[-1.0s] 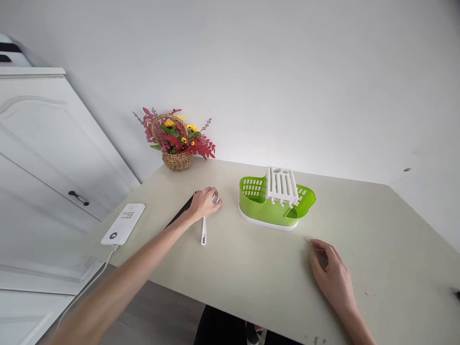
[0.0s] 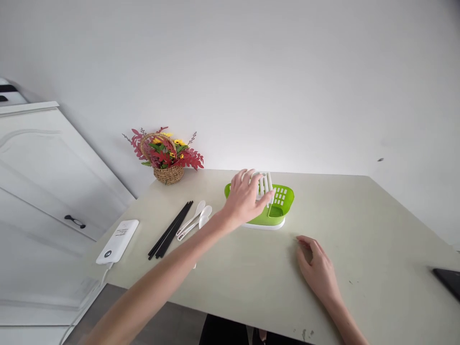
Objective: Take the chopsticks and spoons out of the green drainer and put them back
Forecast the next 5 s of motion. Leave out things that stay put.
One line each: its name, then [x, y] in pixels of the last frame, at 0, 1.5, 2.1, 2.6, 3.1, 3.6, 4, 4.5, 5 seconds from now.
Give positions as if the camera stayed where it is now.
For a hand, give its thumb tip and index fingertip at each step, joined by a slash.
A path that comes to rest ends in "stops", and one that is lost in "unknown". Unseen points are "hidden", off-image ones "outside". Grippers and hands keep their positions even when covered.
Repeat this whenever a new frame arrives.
green plastic cutlery drainer: [262, 203] [203, 185] stops
left hand: [273, 192]/[267, 178] [198, 172]/[199, 160] [246, 251]/[248, 259] [246, 253]/[244, 268] [250, 259]/[249, 273] [178, 254]/[176, 245] [168, 254]/[163, 241] [167, 246]/[163, 241] [155, 247]/[157, 239]
right hand: [300, 249]/[297, 241] [297, 250]/[295, 243] [298, 250]/[295, 242] [298, 246]/[295, 241] [299, 253]/[295, 244] [304, 273]/[299, 260] stops

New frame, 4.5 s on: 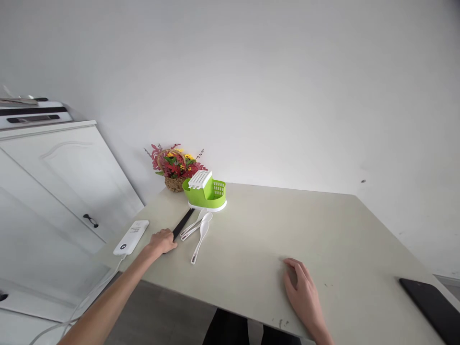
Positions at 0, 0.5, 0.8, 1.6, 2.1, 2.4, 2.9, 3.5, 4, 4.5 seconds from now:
bunch of white spoons: [198, 230] [198, 230] [198, 230] [198, 230] [198, 230] [198, 230] [198, 230] [204, 223] [207, 225] [257, 235]
pair of black chopsticks: [180, 227] [176, 224] [193, 225] [243, 238] [246, 238] [243, 240] [237, 247] stops
left hand: [173, 244]/[171, 240] [164, 244]/[166, 237] [185, 241]/[183, 244] [236, 253]/[233, 253] [233, 256]/[235, 252] [238, 257]/[232, 253] [207, 243]/[197, 228] [204, 230]/[197, 223] [203, 231]/[202, 234] [250, 242]/[249, 246]

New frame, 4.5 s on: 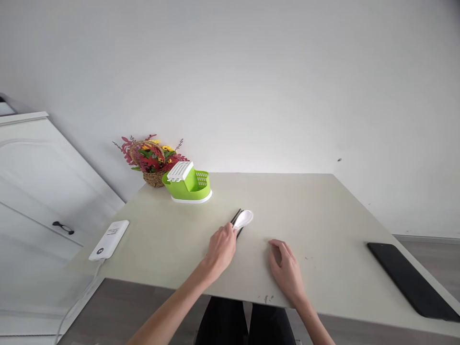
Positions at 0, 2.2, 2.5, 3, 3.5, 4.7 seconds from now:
green plastic cutlery drainer: [187, 184] [192, 187] [219, 185] [260, 189] [264, 194] [264, 198]
bunch of white spoons: [240, 223] [253, 243] stops
left hand: [234, 231]/[234, 235] [191, 177]/[190, 170] [225, 177]/[220, 168] [273, 188]/[269, 175] [249, 195]/[252, 183] [211, 244]/[211, 244]
right hand: [272, 252]/[269, 245] [279, 253]/[279, 248] stops

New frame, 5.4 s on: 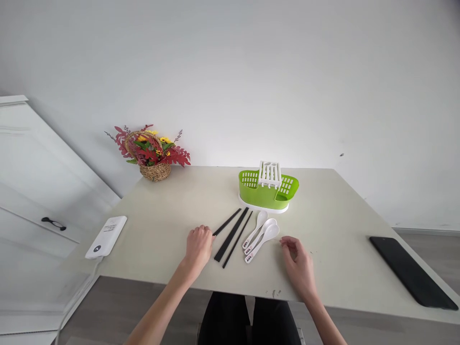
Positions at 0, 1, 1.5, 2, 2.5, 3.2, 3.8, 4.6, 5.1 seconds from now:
pair of black chopsticks: [224, 225] [209, 230] [207, 232] [199, 232] [201, 238] [204, 239] [258, 156] [253, 173] [254, 171]
left hand: [210, 236]/[210, 240] [197, 242]/[199, 247] [200, 242]/[203, 246] [197, 247]/[202, 245] [200, 252]/[205, 253] [205, 251]/[207, 253] [202, 245]/[205, 249] [202, 240]/[203, 251] [203, 239]/[205, 248]
right hand: [285, 245]/[282, 243] [283, 246]/[282, 243] [272, 245]/[269, 240] [187, 228]/[194, 235] [187, 238]/[192, 244] [195, 225]/[200, 230] [270, 138]/[273, 148] [253, 152]/[257, 158] [252, 175]/[257, 163]

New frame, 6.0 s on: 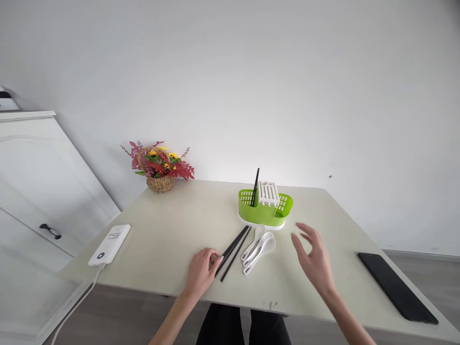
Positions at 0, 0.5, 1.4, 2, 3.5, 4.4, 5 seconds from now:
pair of black chopsticks: [230, 249] [227, 241] [221, 233] [253, 252] [223, 177] [249, 186] [251, 188]
left hand: [222, 257]/[219, 260] [217, 250]/[215, 253] [208, 248]/[210, 253] [261, 264]/[256, 273] [228, 169]/[225, 170] [256, 179]/[252, 180] [233, 221]/[230, 224]
right hand: [293, 237]/[296, 225] [303, 271]/[302, 267] [302, 273]/[301, 269] [258, 242]/[246, 246] [277, 259]/[273, 248] [285, 251]/[282, 251] [285, 252]/[282, 252]

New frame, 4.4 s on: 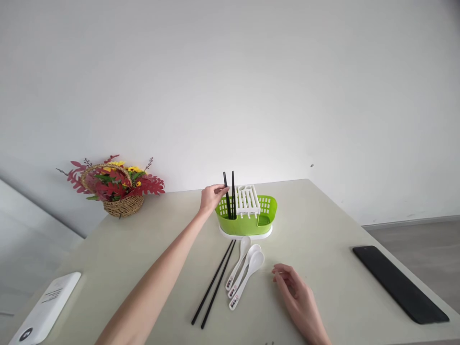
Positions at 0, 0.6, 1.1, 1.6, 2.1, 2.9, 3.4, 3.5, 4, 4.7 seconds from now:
pair of black chopsticks: [216, 283] [216, 283] [217, 279] [211, 268] [189, 281] [192, 293] [198, 299] [200, 297] [199, 295] [214, 205]
left hand: [232, 188]/[229, 189] [212, 245]/[210, 248] [217, 280]/[214, 278] [200, 280]/[206, 282] [194, 292]/[199, 286] [198, 297]/[206, 301] [207, 304]/[211, 308] [208, 304]/[212, 307] [205, 310]/[210, 310] [201, 306]/[207, 312]
right hand: [276, 276]/[274, 272] [277, 277]/[274, 274] [277, 279]/[276, 275] [277, 281]/[275, 277] [200, 318]/[195, 291] [183, 288]/[181, 283] [192, 288]/[193, 297] [194, 288]/[195, 296] [193, 278]/[199, 284] [210, 178]/[220, 188]

